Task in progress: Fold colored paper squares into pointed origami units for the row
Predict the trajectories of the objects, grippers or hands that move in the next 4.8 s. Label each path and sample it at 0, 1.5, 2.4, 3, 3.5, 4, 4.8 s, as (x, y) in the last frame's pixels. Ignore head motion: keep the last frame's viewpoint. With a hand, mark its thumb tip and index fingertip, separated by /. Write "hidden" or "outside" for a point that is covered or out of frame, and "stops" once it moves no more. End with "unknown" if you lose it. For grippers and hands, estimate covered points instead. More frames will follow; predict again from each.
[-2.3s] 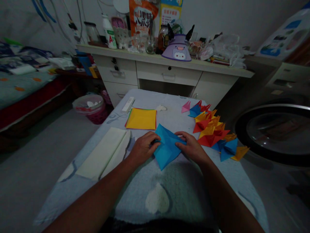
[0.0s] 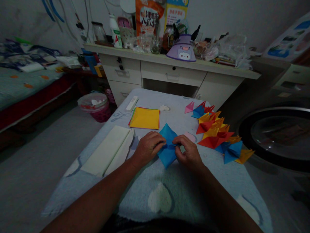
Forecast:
blue origami paper: (168, 146) (167, 143) (170, 141) (169, 139) (166, 139) (168, 142) (170, 144)
left hand: (166, 143)/(166, 144) (163, 142)/(164, 142) (167, 144)/(164, 147) (170, 144)/(170, 146) (170, 145)/(166, 148) (171, 149)/(167, 152) (169, 144)/(165, 145)
right hand: (177, 147)/(173, 145) (167, 152)/(166, 144) (170, 146)/(172, 144) (171, 144)/(170, 144) (172, 144)/(174, 147) (172, 145)/(172, 144) (170, 146)/(170, 145)

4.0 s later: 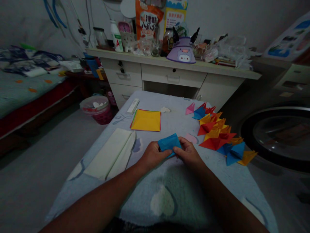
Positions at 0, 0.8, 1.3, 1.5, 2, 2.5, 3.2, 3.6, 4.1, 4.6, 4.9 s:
blue origami paper: (170, 144) (172, 146) (174, 153) (175, 153) (172, 145) (171, 140) stops
left hand: (172, 151)/(168, 154) (171, 146)/(166, 147) (174, 154)/(166, 157) (174, 153)/(167, 156) (168, 143)/(166, 148) (171, 147)/(168, 147) (166, 145)/(162, 131) (165, 147)/(166, 137) (165, 147)/(166, 137) (164, 147)/(165, 138) (165, 148)/(168, 137)
right hand: (174, 147)/(173, 146) (172, 148)/(171, 147) (175, 145)/(177, 148) (178, 142)/(178, 149) (172, 150)/(173, 143) (172, 149)/(173, 146) (178, 143)/(177, 146) stops

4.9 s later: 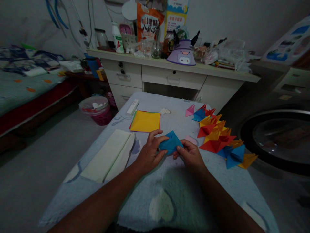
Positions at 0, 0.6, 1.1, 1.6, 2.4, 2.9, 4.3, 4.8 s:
blue origami paper: (171, 142) (169, 141) (166, 137) (166, 137) (166, 138) (167, 138) (169, 143) (168, 145)
left hand: (164, 151)/(167, 139) (165, 148)/(165, 147) (163, 146)/(163, 139) (163, 147)/(164, 136) (163, 148)/(167, 138) (162, 149)/(167, 139) (165, 153)/(171, 144) (165, 154)/(170, 144)
right hand: (176, 147)/(176, 147) (176, 147)/(179, 140) (176, 148)/(179, 141) (176, 149)/(177, 139) (178, 149)/(179, 137) (179, 148)/(177, 139) (183, 147)/(177, 146) (182, 148)/(177, 146)

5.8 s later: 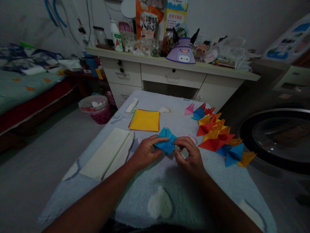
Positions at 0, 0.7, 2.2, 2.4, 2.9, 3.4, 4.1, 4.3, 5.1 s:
blue origami paper: (167, 140) (167, 141) (165, 140) (165, 140) (164, 140) (164, 141) (167, 147) stops
left hand: (163, 150)/(169, 140) (163, 150)/(169, 141) (167, 146)/(154, 126) (168, 146)/(165, 140) (169, 146)/(165, 142) (169, 147)/(166, 146) (168, 149)/(164, 151) (168, 149)/(167, 147) (165, 150)/(167, 141)
right hand: (177, 151)/(174, 145) (175, 151)/(170, 148) (173, 147)/(175, 144) (173, 148)/(175, 143) (171, 149)/(173, 146) (173, 148)/(175, 146) (172, 148)/(173, 151) (172, 148)/(173, 152) (174, 148)/(175, 138)

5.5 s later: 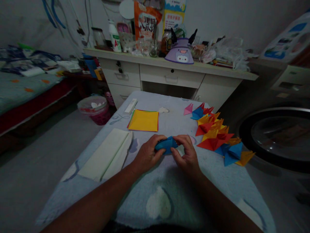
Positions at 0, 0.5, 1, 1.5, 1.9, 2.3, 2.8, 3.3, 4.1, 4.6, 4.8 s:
blue origami paper: (167, 144) (167, 145) (168, 146) (168, 147) (168, 147) (168, 144) (162, 137) (162, 136) (161, 137) (163, 144) (163, 144)
left hand: (164, 150)/(166, 140) (164, 150)/(166, 144) (164, 151)/(166, 148) (165, 151)/(168, 148) (165, 153)/(169, 148) (165, 152)/(169, 150) (161, 144)/(161, 142) (162, 144)/(161, 142) (162, 145)/(163, 143) (165, 148)/(163, 141) (165, 149)/(163, 142)
right hand: (173, 148)/(173, 139) (174, 148)/(173, 140) (174, 148)/(175, 144) (174, 148)/(174, 143) (172, 149)/(171, 148) (172, 150)/(171, 149) (177, 146)/(176, 143) (175, 148)/(174, 138) (176, 147)/(174, 137) (177, 146)/(173, 140) (177, 147)/(172, 142)

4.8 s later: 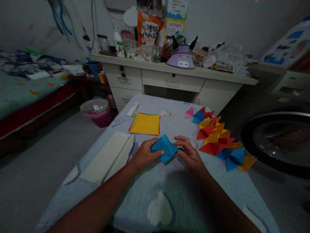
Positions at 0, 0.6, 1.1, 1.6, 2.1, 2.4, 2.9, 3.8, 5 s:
blue origami paper: (165, 148) (166, 150) (165, 149) (166, 149) (167, 147) (166, 147) (167, 149) (164, 147) (163, 155)
left hand: (166, 152)/(164, 145) (166, 154)/(165, 147) (166, 155)/(165, 151) (166, 156)/(166, 153) (166, 156)/(167, 155) (165, 157)/(168, 157) (164, 159)/(169, 159) (166, 154)/(166, 153) (167, 153)/(165, 150)
right hand: (178, 151)/(173, 146) (180, 154)/(174, 144) (179, 153)/(174, 153) (178, 151)/(174, 151) (176, 151)/(173, 146) (174, 152)/(172, 152) (172, 154)/(174, 154) (174, 156)/(172, 153) (168, 158)/(169, 160)

